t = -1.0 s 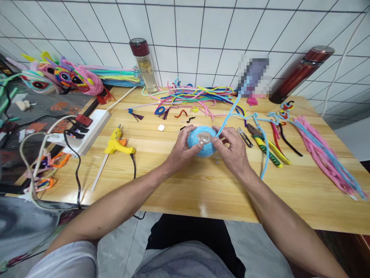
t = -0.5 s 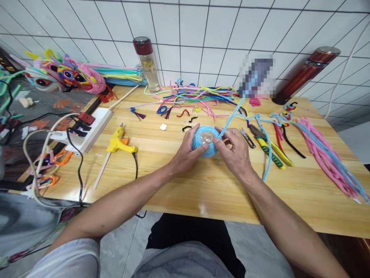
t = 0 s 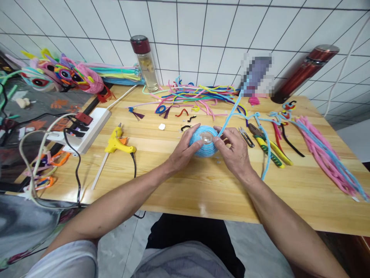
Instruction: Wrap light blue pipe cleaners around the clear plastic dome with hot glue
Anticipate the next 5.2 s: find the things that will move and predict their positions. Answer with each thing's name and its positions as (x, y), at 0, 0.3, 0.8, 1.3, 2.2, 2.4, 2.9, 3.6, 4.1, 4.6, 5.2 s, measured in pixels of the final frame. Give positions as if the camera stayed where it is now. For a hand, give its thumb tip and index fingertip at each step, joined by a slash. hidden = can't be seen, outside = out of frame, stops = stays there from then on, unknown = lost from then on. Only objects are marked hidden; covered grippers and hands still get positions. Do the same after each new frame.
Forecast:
long light blue pipe cleaner: (232, 112) (232, 111) (231, 107) (230, 105) (229, 107) (225, 105) (229, 106) (230, 106) (229, 106) (230, 106) (238, 115)
left hand: (203, 140)/(201, 125) (205, 142)/(201, 126) (208, 146)/(202, 124) (206, 148)/(199, 125) (202, 141)/(199, 129) (203, 142)/(200, 129) (205, 145)/(202, 128) (206, 148)/(198, 126) (204, 149)/(198, 126) (206, 150)/(197, 126) (204, 145)/(190, 124)
right hand: (213, 137)/(211, 129) (214, 136)/(211, 133) (213, 137)/(210, 129) (209, 140)/(208, 129) (209, 141)/(208, 129) (209, 140)/(207, 129) (209, 140)/(208, 128) (208, 141)/(208, 128) (208, 141)/(207, 128) (207, 142)/(206, 128) (209, 139)/(208, 128)

